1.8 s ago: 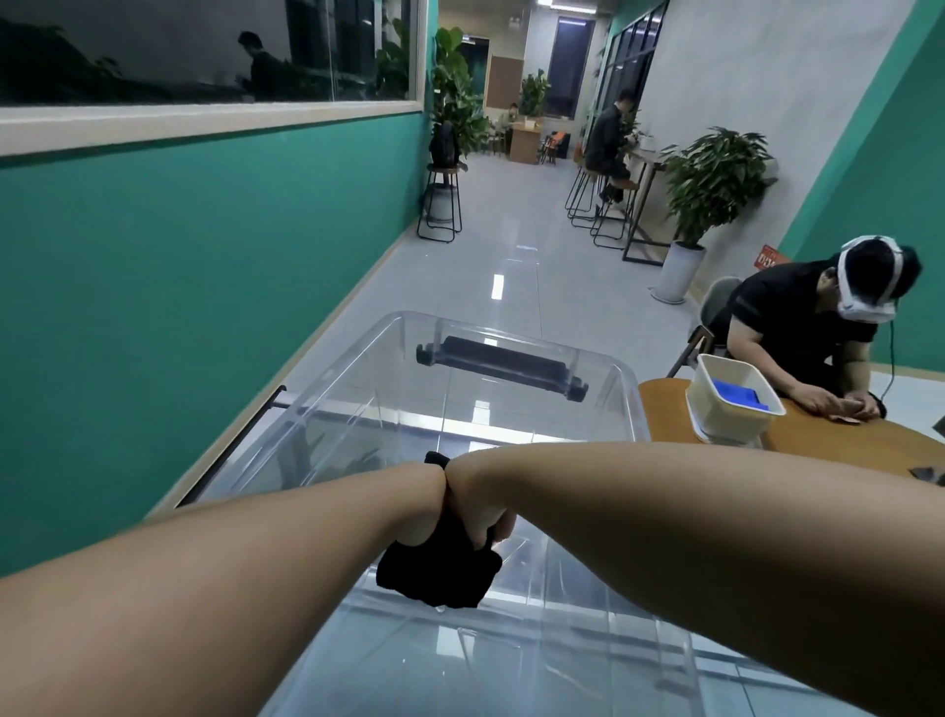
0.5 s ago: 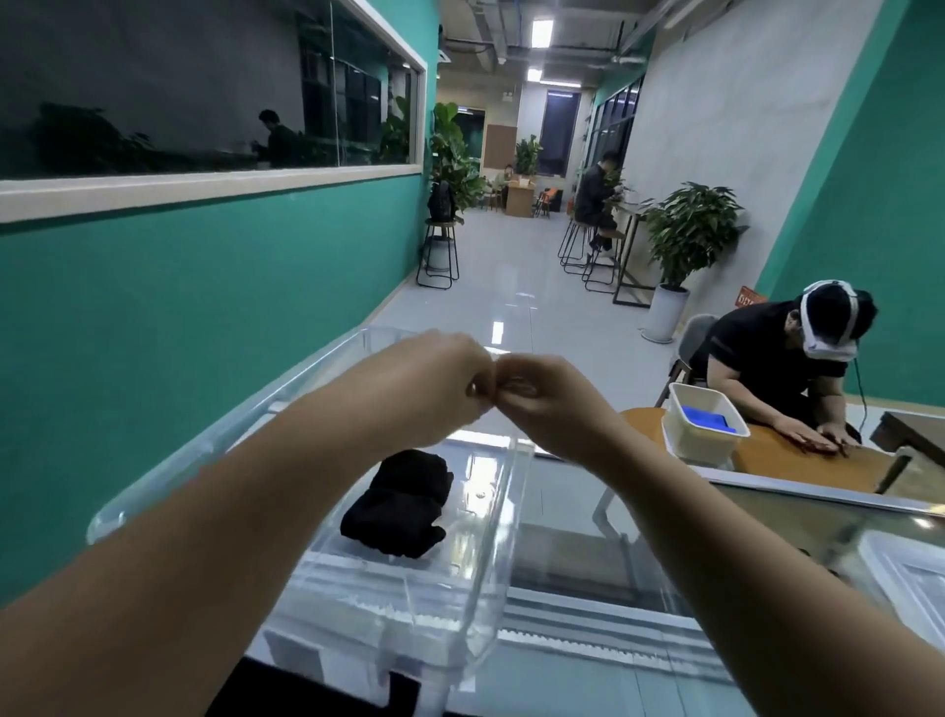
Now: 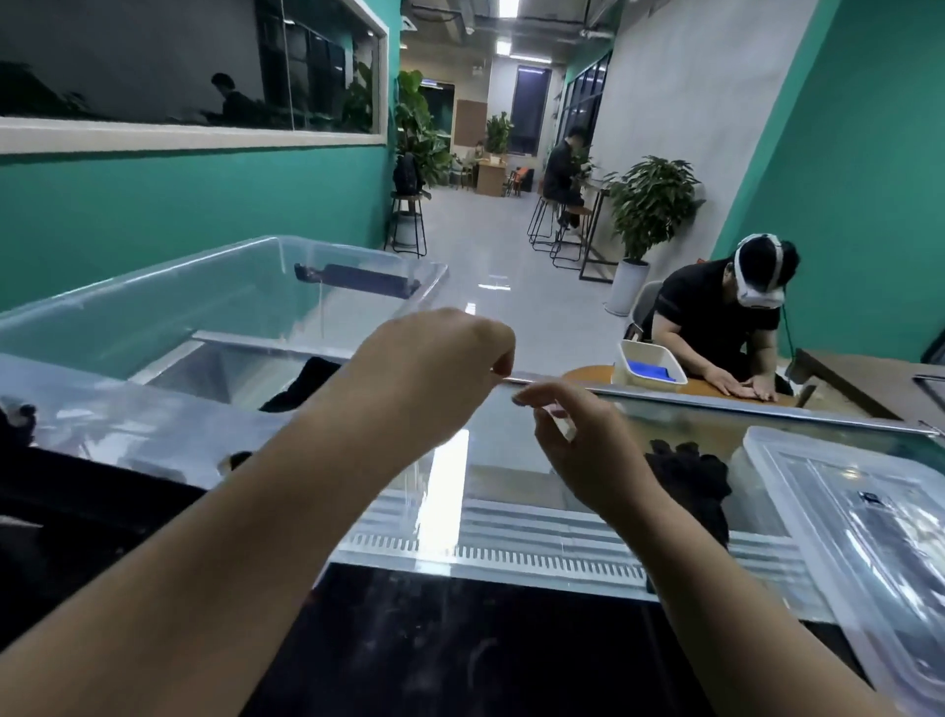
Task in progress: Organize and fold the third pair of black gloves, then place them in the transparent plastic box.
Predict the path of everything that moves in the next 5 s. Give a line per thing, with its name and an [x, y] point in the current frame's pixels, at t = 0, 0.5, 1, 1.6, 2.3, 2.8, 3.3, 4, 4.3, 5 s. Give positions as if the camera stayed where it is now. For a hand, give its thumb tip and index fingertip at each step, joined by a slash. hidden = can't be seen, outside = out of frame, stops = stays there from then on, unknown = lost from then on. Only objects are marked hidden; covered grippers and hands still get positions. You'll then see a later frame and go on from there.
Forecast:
pair of black gloves: [688, 491] [684, 505] [597, 479] [591, 474] [588, 462] [638, 464] [552, 439] [600, 462] [582, 468] [597, 452]
left hand: [499, 355]/[509, 354] [567, 499]/[569, 498] [568, 496]/[551, 473] [550, 468]/[547, 439] [565, 507]/[526, 453] [548, 491]/[519, 466] [508, 436]/[534, 435] [557, 453]/[565, 432] [526, 459]/[540, 443] [545, 448]/[576, 438]
right hand: [533, 417]/[515, 397] [630, 500]/[667, 482] [614, 483]/[626, 449] [597, 466]/[593, 467] [616, 467]/[621, 468] [627, 481]/[617, 448] [630, 486]/[617, 423] [559, 489]/[554, 449] [617, 453]/[604, 421] [574, 468]/[559, 440]

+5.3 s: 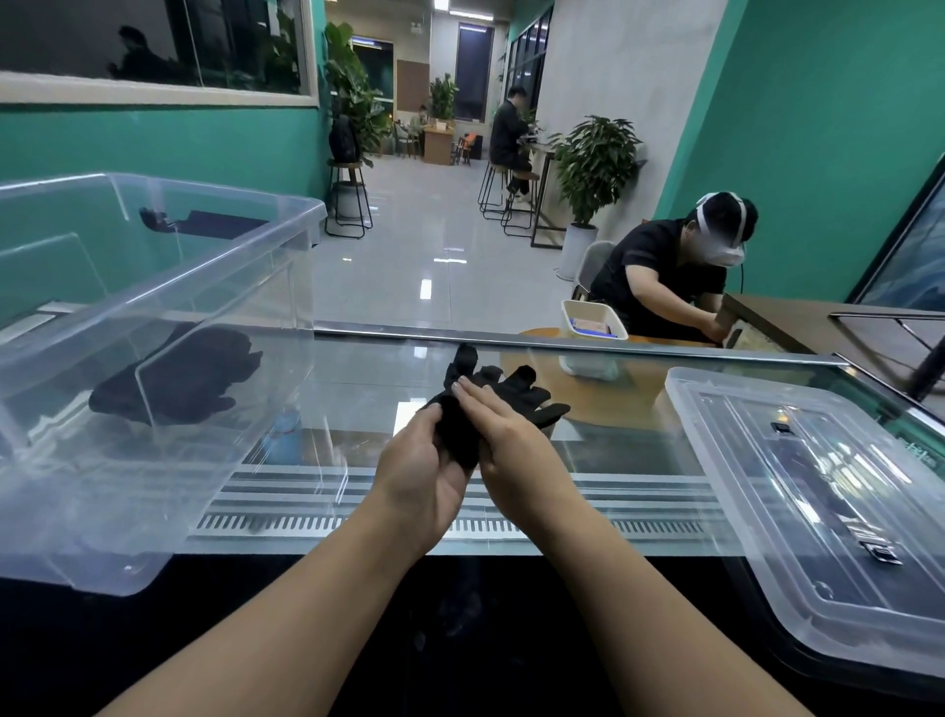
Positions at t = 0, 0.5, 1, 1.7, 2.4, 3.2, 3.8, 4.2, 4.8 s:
pair of black gloves: [484, 404] [488, 402] [475, 409] [470, 439] [456, 432] [467, 441] [481, 437] stops
left hand: [443, 408]/[476, 390] [441, 400]/[482, 381] [413, 396]/[450, 395] [455, 449]/[442, 468] [428, 413]/[407, 412] [452, 435]/[464, 426] [475, 489]/[475, 460] [476, 506]/[474, 464] [470, 430]/[449, 418]
right hand: [482, 429]/[453, 378] [467, 439]/[447, 375] [461, 441]/[430, 394] [485, 433]/[497, 413] [458, 455]/[445, 403] [465, 451]/[468, 394] [501, 494]/[463, 436] [482, 465]/[477, 430] [500, 437]/[503, 438]

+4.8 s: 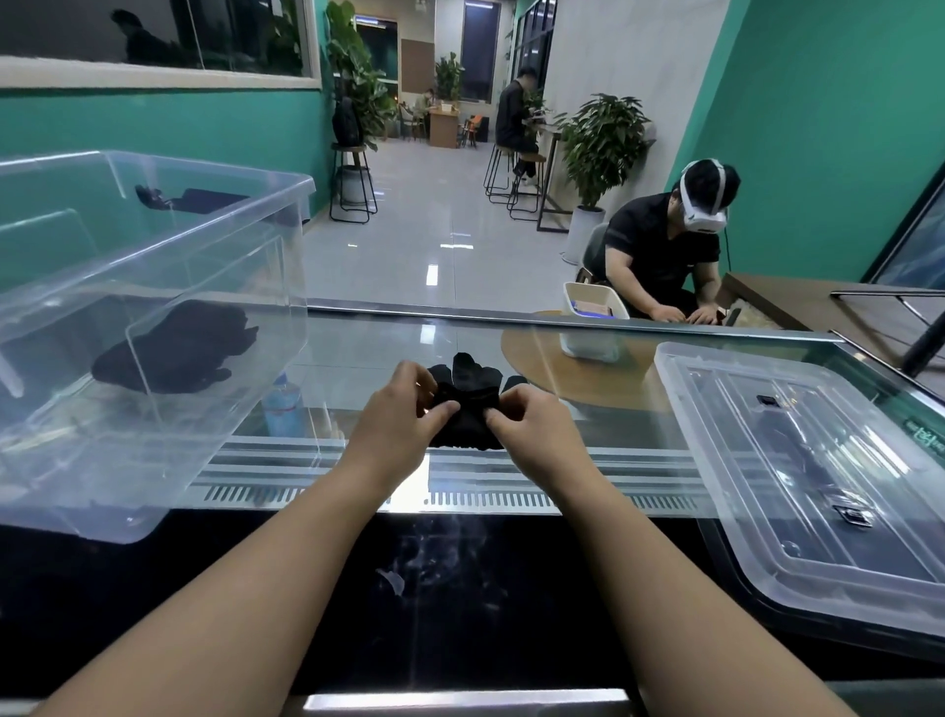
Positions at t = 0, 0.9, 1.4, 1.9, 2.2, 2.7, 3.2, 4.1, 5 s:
pair of black gloves: [468, 405] [465, 406] [460, 408] [458, 424] [456, 416] [467, 405] [462, 404] [445, 405] [448, 437]
left hand: [455, 398]/[435, 387] [443, 409]/[452, 405] [441, 433]/[442, 411] [438, 452]/[448, 417] [437, 416]/[439, 411] [451, 392]/[444, 366] [442, 375]/[445, 383] [424, 391]/[435, 393] [444, 409]/[411, 423]
right hand: [485, 406]/[489, 407] [485, 412]/[486, 376] [471, 455]/[470, 397] [472, 444]/[467, 442] [473, 432]/[471, 436] [489, 388]/[493, 390] [485, 383]/[485, 383] [468, 388]/[465, 383] [475, 418]/[510, 441]

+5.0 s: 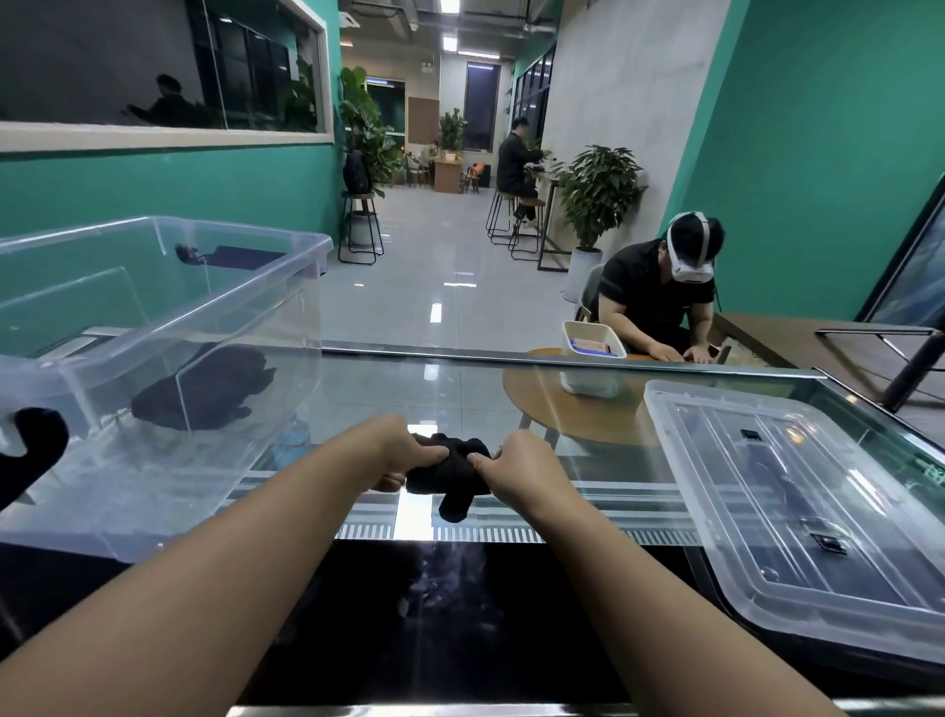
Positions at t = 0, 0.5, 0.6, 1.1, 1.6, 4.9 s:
pair of black gloves: [449, 470] [451, 458] [450, 452] [447, 406] [428, 414] hidden
left hand: [446, 444]/[415, 457] [451, 442]/[448, 451] [449, 438]/[451, 446] [439, 394]/[454, 394] [425, 392]/[435, 398] unknown
right hand: [474, 452]/[506, 474] [470, 447]/[485, 476] [471, 440]/[494, 469] [469, 393]/[453, 415] [444, 400]/[424, 401] unknown

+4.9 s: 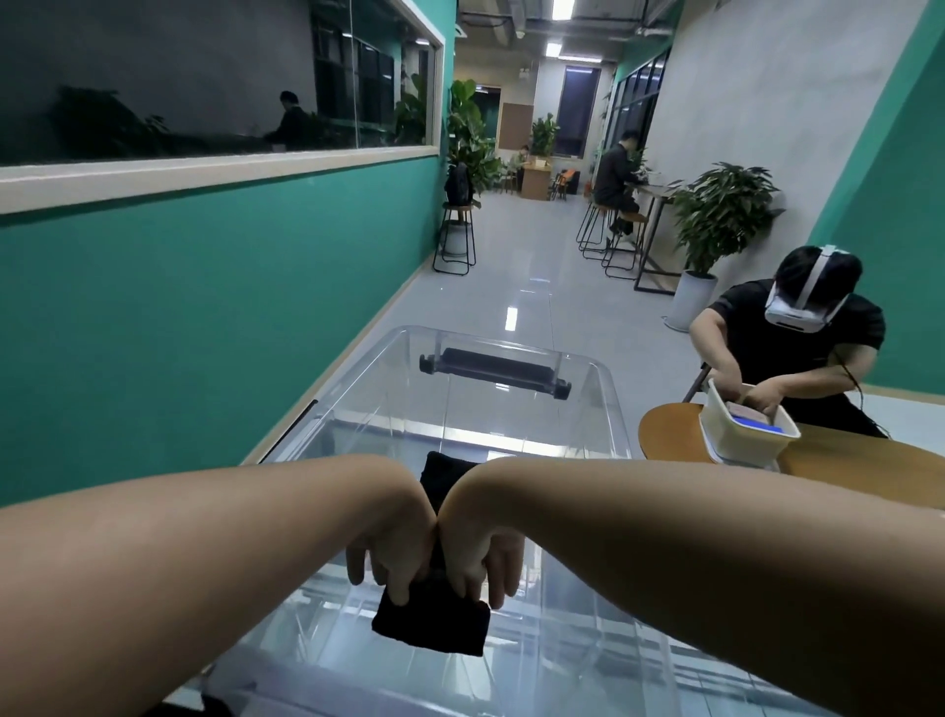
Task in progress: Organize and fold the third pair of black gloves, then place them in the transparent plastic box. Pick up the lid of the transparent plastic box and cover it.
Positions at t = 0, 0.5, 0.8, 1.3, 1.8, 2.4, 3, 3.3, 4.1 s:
transparent plastic box: [450, 540] [450, 540] [438, 571] [664, 623] [762, 677] [761, 634] [736, 612] stops
transparent plastic lid with black handle: outside outside outside outside outside outside outside outside [937, 319]

